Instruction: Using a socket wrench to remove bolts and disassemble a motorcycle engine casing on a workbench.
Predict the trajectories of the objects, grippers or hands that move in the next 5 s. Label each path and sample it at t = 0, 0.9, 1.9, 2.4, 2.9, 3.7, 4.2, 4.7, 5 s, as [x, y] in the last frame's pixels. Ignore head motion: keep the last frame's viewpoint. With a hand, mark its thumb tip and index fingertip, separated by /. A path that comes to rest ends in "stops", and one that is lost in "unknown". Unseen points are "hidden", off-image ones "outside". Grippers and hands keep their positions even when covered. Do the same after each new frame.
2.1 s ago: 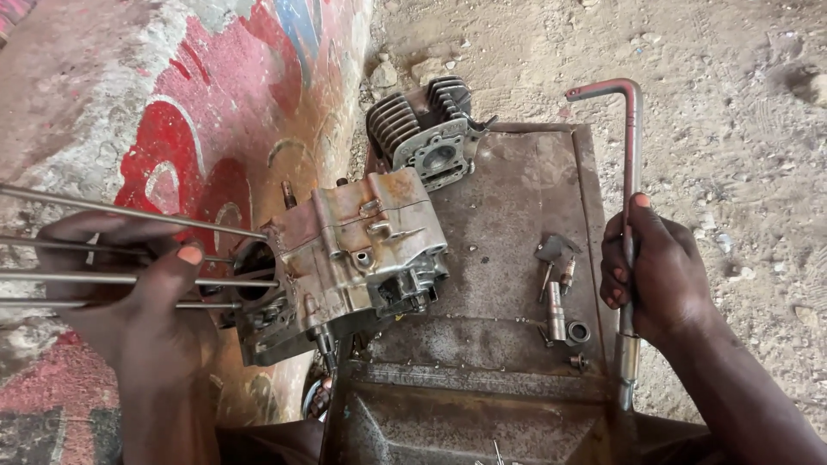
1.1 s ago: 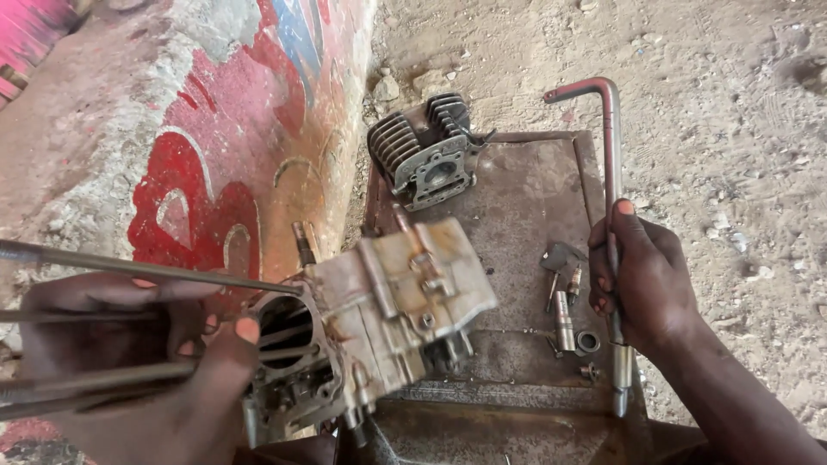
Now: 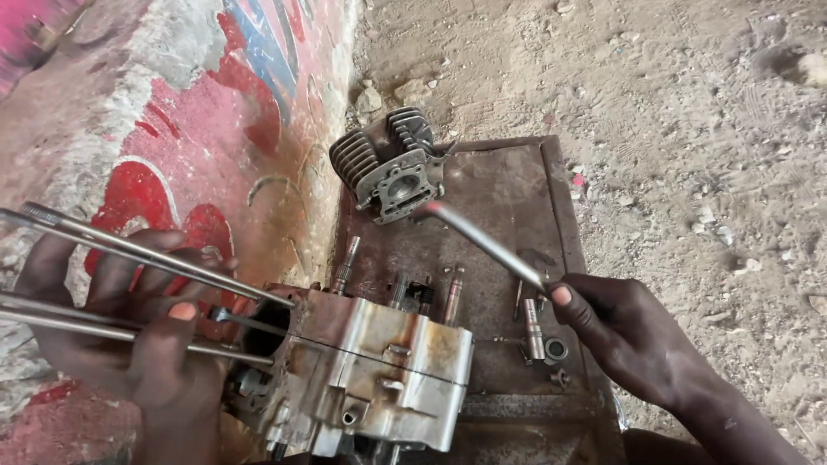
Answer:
engine crankcase with long studs: [355, 377] [331, 398] [318, 419] [325, 407] [331, 370] [326, 379] [318, 370] [313, 327] [317, 306]
L-shaped socket wrench handle: [517, 265] [506, 294] [563, 368] [549, 357] [544, 323] [497, 330] [470, 336] stops
gear shift shaft with spring: [424, 297] [418, 339] [405, 340] [394, 333] [395, 329] [397, 321] [395, 311] [392, 300] [400, 285]
long steel socket: hidden hidden [762, 356] [745, 358] [730, 326] [585, 454] [536, 431] stops
left hand: [179, 298]/[63, 245] [149, 299]/[61, 256] [122, 320]/[62, 284] [166, 271]/[96, 234] [196, 243]/[133, 191] [195, 246]/[135, 197] [187, 246]/[133, 196] [201, 243]/[145, 192] [206, 236]/[138, 189]
right hand: [553, 296]/[573, 339] [519, 310]/[549, 336] [574, 384]/[587, 382] [546, 374]/[577, 376] [541, 334]/[569, 344] [508, 357]/[488, 320] [505, 326]/[492, 329] [447, 146]/[446, 142] [445, 144]/[439, 156]

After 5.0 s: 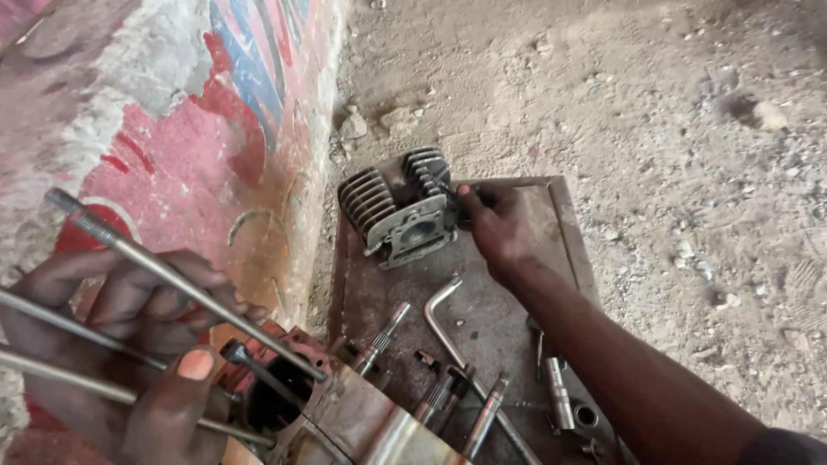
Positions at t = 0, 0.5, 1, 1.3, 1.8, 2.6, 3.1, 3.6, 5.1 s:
engine crankcase with long studs: [349, 424] [370, 461] outside outside [342, 462] [313, 340] [323, 344] [314, 349] [324, 338]
L-shaped socket wrench handle: [483, 394] [483, 394] [483, 394] [483, 394] [483, 394] [483, 394] [493, 392] [503, 370] [480, 362]
finned cylinder head: [401, 207] [557, 213] [560, 219] [551, 216] stops
gear shift shaft with spring: [456, 390] [466, 410] [460, 410] [452, 415] [451, 390] [423, 298] [427, 301] [421, 302] [427, 289]
left hand: [200, 341]/[102, 270] [207, 323]/[117, 260] [215, 300]/[211, 321] [207, 298]/[214, 321] [58, 279]/[141, 277] [217, 243]/[170, 213] [236, 241]/[191, 242] [232, 244]/[199, 249] [228, 247]/[173, 234]
right hand: [462, 188]/[453, 199] [619, 193]/[608, 203] [653, 221]/[637, 207] [486, 351]/[482, 364] [484, 307]/[484, 324] [485, 239]/[479, 252] [488, 396]/[492, 387] [498, 371]/[513, 389] [465, 353]/[448, 324]

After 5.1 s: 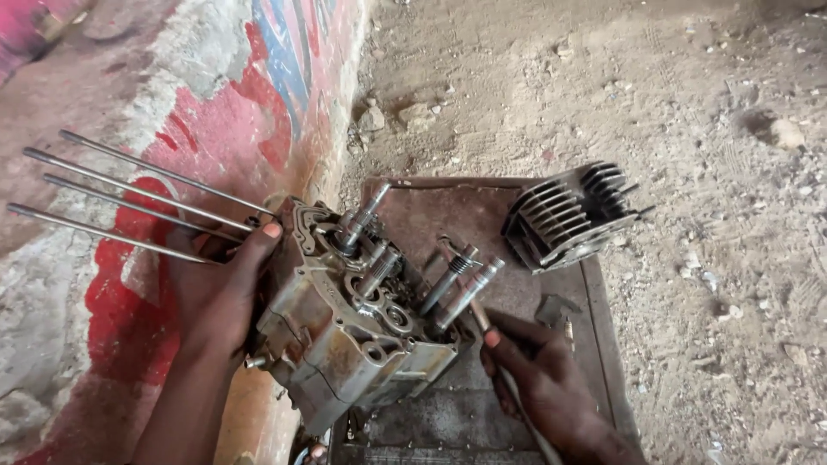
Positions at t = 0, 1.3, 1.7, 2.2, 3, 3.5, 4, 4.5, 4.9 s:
L-shaped socket wrench handle: [496, 346] [497, 332] [499, 329] [500, 333] [502, 334] [511, 321] [520, 309] [529, 303] [526, 306]
gear shift shaft with spring: [448, 278] [449, 274] [450, 271] [454, 271] [460, 266] [459, 265] [461, 260] [466, 254] [459, 252]
right hand: [483, 337]/[466, 311] [492, 326]/[467, 313] [498, 321]/[474, 299] [501, 320]/[480, 303] [503, 322]/[482, 301] [509, 312]/[486, 311] [518, 310]/[496, 299] [531, 304]/[500, 284] [527, 301]/[503, 304]

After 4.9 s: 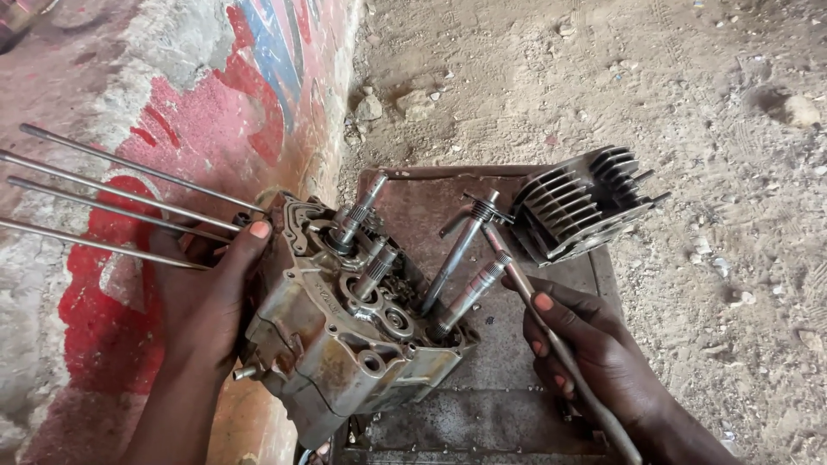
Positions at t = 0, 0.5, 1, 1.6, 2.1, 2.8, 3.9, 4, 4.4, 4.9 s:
L-shaped socket wrench handle: [535, 307] [503, 332] [487, 369] stops
gear shift shaft with spring: [461, 249] [466, 255] [465, 255] [483, 245] [570, 320] [546, 420] [554, 384] stops
left hand: [261, 227]/[201, 208] [261, 227]/[202, 211] [261, 229]/[204, 210] [262, 229]/[204, 209] [262, 228]/[207, 211] [259, 229]/[210, 211] [258, 241]/[238, 216] [260, 241]/[238, 213] [279, 235]/[262, 201] [272, 248]/[269, 208]
right hand: [535, 300]/[509, 302] [496, 338]/[489, 309] [480, 321]/[479, 332] [508, 229]/[492, 234] [567, 301]/[581, 330] [505, 365]/[551, 379] [432, 322]/[429, 307] [432, 322]/[429, 310] [416, 394]/[433, 358] [435, 424]/[433, 367]

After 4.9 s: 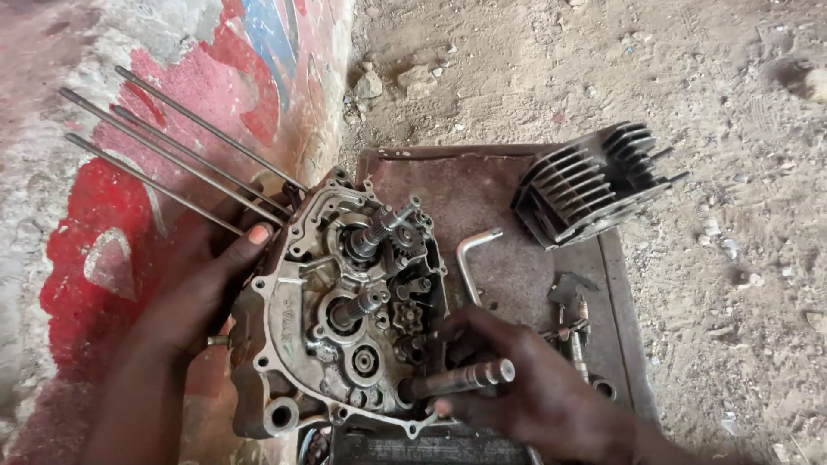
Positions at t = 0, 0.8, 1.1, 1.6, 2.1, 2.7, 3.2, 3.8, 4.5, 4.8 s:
L-shaped socket wrench handle: [473, 294] [510, 331] [550, 217] [733, 187] [749, 214] [667, 223] outside [818, 196] [793, 191] [780, 193]
long steel socket: hidden hidden [589, 421] [643, 399] [620, 384] [605, 374] hidden hidden [526, 398] [526, 398]
thick steel socket: [579, 359] [579, 359] [579, 359] [579, 359] [579, 359] [579, 359] [579, 359] [579, 359] [628, 381] [657, 394]
left hand: [265, 230]/[262, 187] [253, 212]/[249, 207] [549, 367]/[511, 303] [640, 381]/[580, 389] [667, 411]/[619, 404] [605, 373]/[603, 361] unknown
right hand: [437, 411]/[436, 352] [499, 347]/[489, 290] [550, 266]/[572, 194] [746, 194]/[673, 233] [777, 206]/[707, 252] [671, 192]/[637, 226] outside [784, 189]/[750, 223] [741, 196]/[730, 234] [736, 195]/[712, 225]

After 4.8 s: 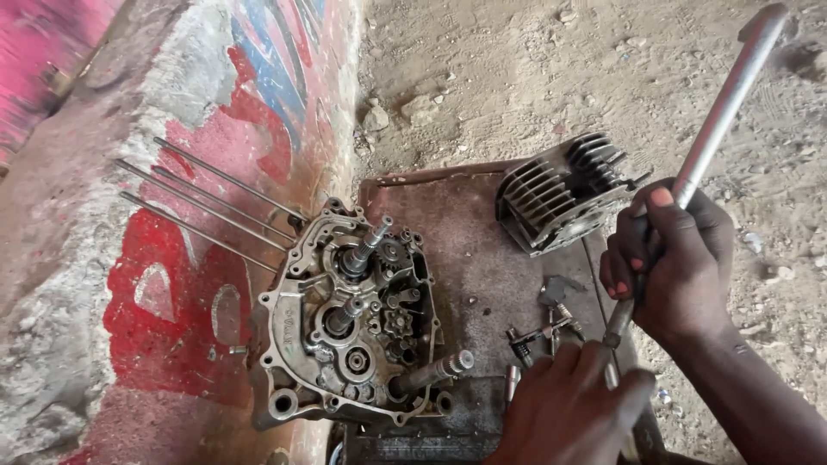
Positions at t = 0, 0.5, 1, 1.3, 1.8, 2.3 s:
L-shaped socket wrench handle: [685, 187] [726, 173] [656, 126] [638, 143] [599, 200] [586, 215]
thick steel socket: [610, 375] [523, 339] [432, 303] [448, 322] [446, 349] [385, 300]
left hand: [634, 407]/[630, 379] [412, 271]/[443, 307] [485, 305]/[470, 325] [505, 319]/[481, 335] [483, 331]/[457, 344] [444, 316]/[450, 297]
right hand: [652, 192]/[637, 220] [698, 149]/[616, 216] [647, 73]/[561, 179] [620, 92]/[541, 193] [586, 139]/[510, 245] [613, 110]/[543, 201]

